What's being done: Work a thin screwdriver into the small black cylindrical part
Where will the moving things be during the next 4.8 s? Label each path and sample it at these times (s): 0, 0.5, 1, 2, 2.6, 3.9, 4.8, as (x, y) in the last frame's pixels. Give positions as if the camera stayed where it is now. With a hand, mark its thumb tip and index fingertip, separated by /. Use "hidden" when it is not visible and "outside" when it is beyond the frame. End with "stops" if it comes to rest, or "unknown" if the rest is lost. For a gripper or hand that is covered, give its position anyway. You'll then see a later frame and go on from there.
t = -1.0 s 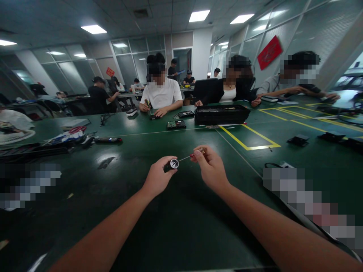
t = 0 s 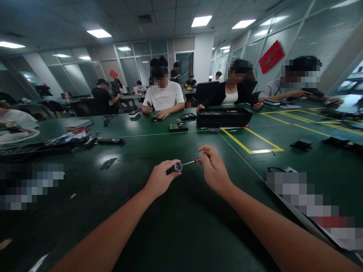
right hand: (201, 153)/(197, 151) (200, 154)/(197, 152) (198, 153)/(195, 156) (198, 154)/(194, 154) (197, 155)/(193, 157) (194, 158)/(193, 157) (198, 151)/(196, 157)

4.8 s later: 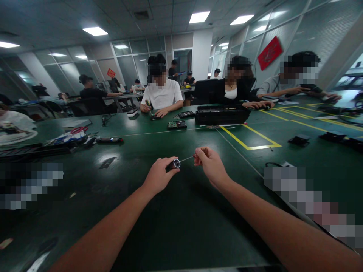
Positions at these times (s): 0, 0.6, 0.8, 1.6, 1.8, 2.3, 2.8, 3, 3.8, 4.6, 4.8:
right hand: (196, 148)/(195, 154) (193, 150)/(195, 162) (193, 152)/(192, 154) (193, 155)/(190, 152) (194, 152)/(191, 155) (203, 145)/(202, 152) (196, 148)/(194, 152) (196, 147)/(194, 153) (194, 151)/(190, 157) (194, 152)/(190, 155) (193, 153)/(192, 151)

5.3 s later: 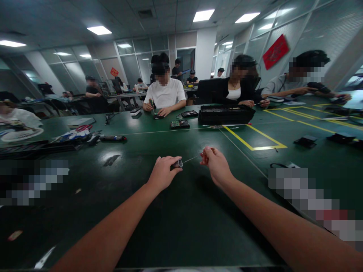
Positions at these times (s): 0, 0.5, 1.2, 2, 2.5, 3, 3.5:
left hand: (180, 169)/(182, 158) (181, 169)/(182, 158) (181, 169)/(182, 157) (179, 169)/(181, 159) (179, 169)/(181, 159) (177, 166)/(180, 156) (175, 163)/(175, 154)
right hand: (204, 147)/(203, 153) (199, 148)/(197, 154) (198, 149)/(197, 155) (197, 153)/(192, 152) (197, 152)/(193, 152) (206, 145)/(204, 152) (204, 146)/(202, 150)

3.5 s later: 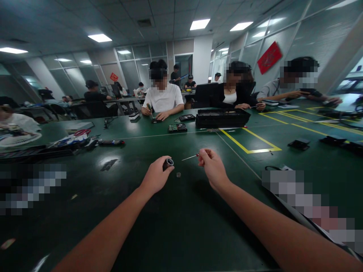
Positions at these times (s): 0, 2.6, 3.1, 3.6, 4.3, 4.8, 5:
thin screwdriver: (195, 156) (193, 158) (193, 158) (193, 158) (192, 163) (189, 160) (189, 160)
small black cylindrical part: (168, 163) hidden hidden (56, 178) (171, 165) (170, 168) (170, 167)
right hand: (200, 149)/(198, 154) (198, 151)/(196, 155) (197, 151)/(195, 156) (198, 150)/(195, 155) (194, 152)/(195, 159) (194, 153)/(193, 156) (192, 155)/(190, 157)

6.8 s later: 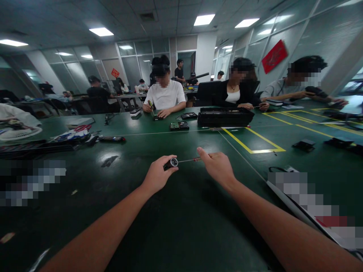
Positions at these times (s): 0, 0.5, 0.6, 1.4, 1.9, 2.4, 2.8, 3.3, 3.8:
thin screwdriver: (193, 159) (191, 161) (190, 162) (192, 162) (196, 158) (203, 152) (205, 152) (204, 154) (201, 155)
small black cylindrical part: (171, 163) (171, 164) (172, 166) (174, 168) (176, 165) (175, 164) (182, 175) (192, 175) (186, 173)
left hand: (176, 168)/(177, 157) (175, 169)/(178, 158) (175, 170)/(178, 160) (178, 172)/(181, 162) (177, 169)/(182, 157) (179, 168)/(180, 157) (192, 178)/(187, 178) (198, 179)/(194, 173) (188, 175)/(186, 174)
right hand: (197, 148)/(208, 169) (193, 153)/(201, 170) (191, 155)/(198, 168) (196, 154)/(194, 157) (203, 147)/(199, 154) (213, 145)/(208, 149) (214, 148)/(211, 151) (212, 149)/(211, 152) (209, 150)/(207, 153)

